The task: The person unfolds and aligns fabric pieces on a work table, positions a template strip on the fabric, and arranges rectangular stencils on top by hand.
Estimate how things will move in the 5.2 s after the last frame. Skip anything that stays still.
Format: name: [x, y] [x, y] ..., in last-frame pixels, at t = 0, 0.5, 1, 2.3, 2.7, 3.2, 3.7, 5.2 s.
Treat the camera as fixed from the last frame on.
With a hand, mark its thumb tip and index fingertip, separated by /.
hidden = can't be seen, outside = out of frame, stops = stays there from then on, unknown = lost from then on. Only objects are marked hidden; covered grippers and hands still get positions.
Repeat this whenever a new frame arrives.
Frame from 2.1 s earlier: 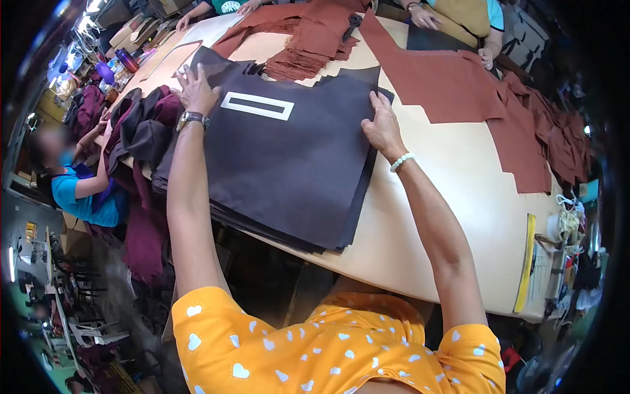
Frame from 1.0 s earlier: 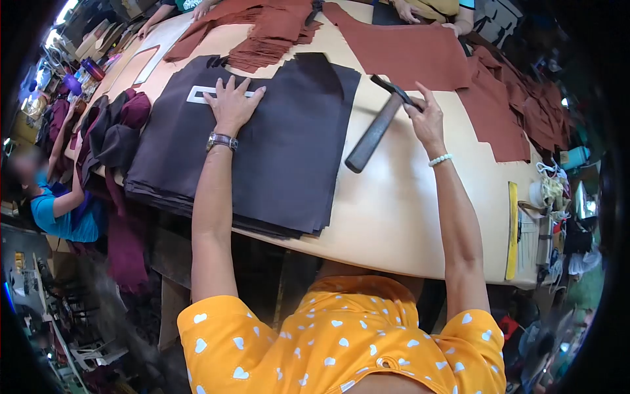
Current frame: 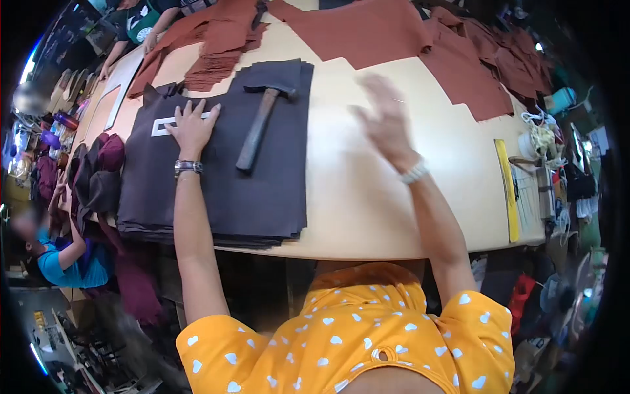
dark fabric panel with curved cutout: hidden [501, 297] [501, 297] [497, 300] [525, 287] [523, 260] [455, 203] [451, 183]
left hand: [219, 110]/[202, 101] [251, 115]/[228, 90] [388, 217]/[383, 185] [387, 218]/[385, 187] [387, 218]/[385, 187] [521, 239]/[515, 167] [418, 78]/[432, 78] [381, 217]/[383, 202]
right hand: [356, 110]/[361, 80] [492, 279]/[499, 281] [484, 281]/[493, 278] [518, 297]/[520, 296] [559, 280]/[564, 280] [517, 189]/[522, 172] [496, 170]/[492, 161] [506, 227]/[505, 220]

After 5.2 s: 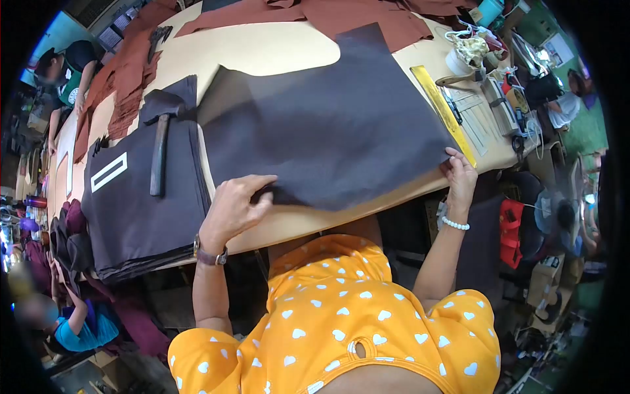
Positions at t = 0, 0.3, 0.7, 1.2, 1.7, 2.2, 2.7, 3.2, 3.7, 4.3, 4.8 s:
dark fabric panel with curved cutout: [325, 133] [314, 138] [282, 141] [269, 153] [315, 137] stops
left hand: [268, 196]/[268, 179] [299, 147]/[285, 129] [246, 116]/[255, 116] [232, 171]/[223, 146] [274, 133]/[272, 116] [264, 139]/[261, 120] [254, 89]/[248, 77] [244, 82]/[244, 78] [247, 81]/[244, 77] stops
right hand: [451, 156]/[447, 150] [437, 121]/[443, 106] [293, 181]/[272, 165] [294, 106]/[311, 87] [346, 90]/[364, 71] [336, 95]/[359, 71] [331, 67]/[352, 54] [333, 73]/[348, 56] stops

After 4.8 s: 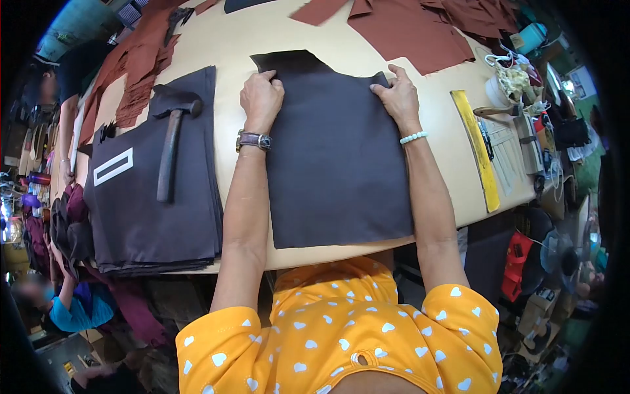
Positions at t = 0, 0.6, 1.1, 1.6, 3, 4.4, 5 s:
dark fabric panel with curved cutout: [338, 155] [339, 153] [338, 153] [338, 155] [335, 155] [333, 210] [328, 218]
small black thread snips: [486, 140] [486, 140] [486, 140] [486, 140] [486, 140] [425, 142] [391, 157]
left hand: [275, 79]/[272, 71] [278, 66]/[276, 62] [278, 65]/[276, 60] [300, 78]/[282, 63] [382, 98]/[387, 81] [386, 133]/[386, 134] [375, 153]/[379, 155]
right hand: [373, 88]/[389, 69] [372, 87]/[389, 69] [374, 87]/[390, 69] [357, 70]/[362, 56] [385, 109]/[395, 77] [427, 136]/[417, 123] [394, 157]/[386, 141]

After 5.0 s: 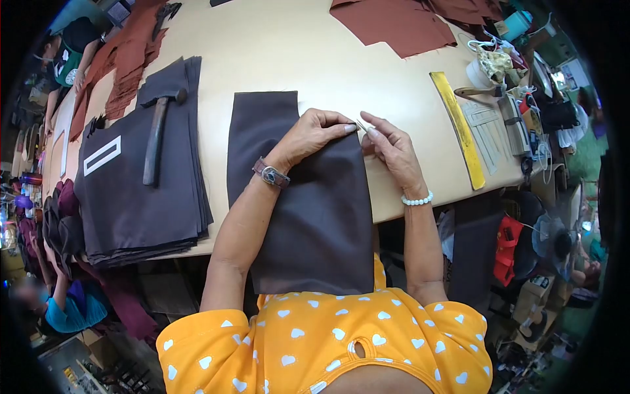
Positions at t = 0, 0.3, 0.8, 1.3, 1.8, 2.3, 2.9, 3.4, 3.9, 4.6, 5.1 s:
dark fabric panel with curved cutout: [307, 194] [306, 194] [306, 194] [305, 195] [305, 197] [322, 179] [310, 165] [312, 162] [313, 159] stops
small black thread snips: [368, 131] [368, 133] [366, 134] [367, 135] [441, 125] [439, 142] stops
left hand: [351, 127]/[355, 130] [352, 127]/[356, 130] [351, 130]/[356, 132] [352, 130]/[356, 133] [352, 128]/[358, 131] [293, 134]/[277, 117] [249, 168]/[241, 157] [253, 166]/[250, 156] [247, 154]/[245, 143] stops
right hand: [370, 130]/[362, 117] [368, 133]/[367, 112] [368, 133]/[369, 112] [367, 133]/[369, 111] [437, 120]/[459, 107] [371, 141]/[396, 110] [298, 166]/[293, 144] stops

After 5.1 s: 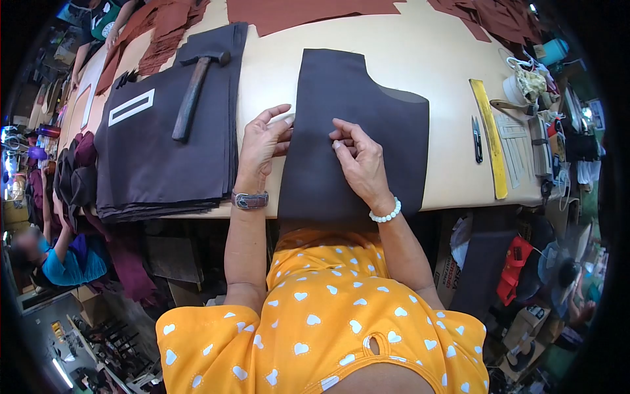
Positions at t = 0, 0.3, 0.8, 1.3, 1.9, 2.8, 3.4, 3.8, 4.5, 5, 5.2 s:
dark fabric panel with curved cutout: [354, 141] [353, 140] [355, 141] [355, 143] [361, 151] [373, 180] [397, 161] [381, 168] [381, 168] [381, 168] [377, 176]
long yellow template strip: [491, 138] [491, 138] [491, 138] [491, 138] [491, 138] [491, 138] [491, 138] [490, 126] [377, 134] [374, 150] [374, 150]
left hand: [291, 117]/[289, 107] [292, 115]/[289, 107] [296, 101]/[292, 91] [312, 108]/[305, 91] [329, 129]/[319, 113] [269, 138]/[231, 112] [345, 181]/[328, 141] unknown

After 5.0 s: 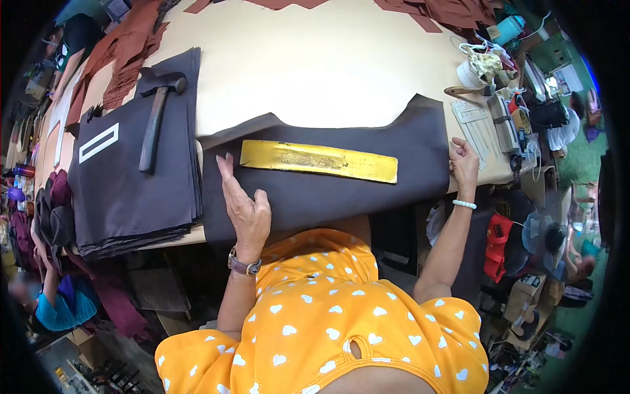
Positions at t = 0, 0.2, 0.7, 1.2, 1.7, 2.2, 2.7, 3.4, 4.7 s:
long yellow template strip: [320, 160] [320, 160] [320, 160] [320, 160] [320, 160] [320, 160] [334, 136] [332, 132] [337, 132]
left hand: [253, 194]/[218, 156] [254, 193]/[220, 155] [250, 188]/[223, 153] [258, 177]/[229, 152] [268, 178]/[239, 155] [273, 183]/[245, 161] [281, 176]/[263, 151] stops
right hand: [450, 148]/[452, 140] [443, 137]/[445, 129] [461, 131]/[462, 131] [441, 141]/[453, 146] [441, 124]/[445, 115] [431, 151]/[436, 142] [417, 141]/[417, 126] [413, 143]/[415, 126] [410, 143]/[411, 128]

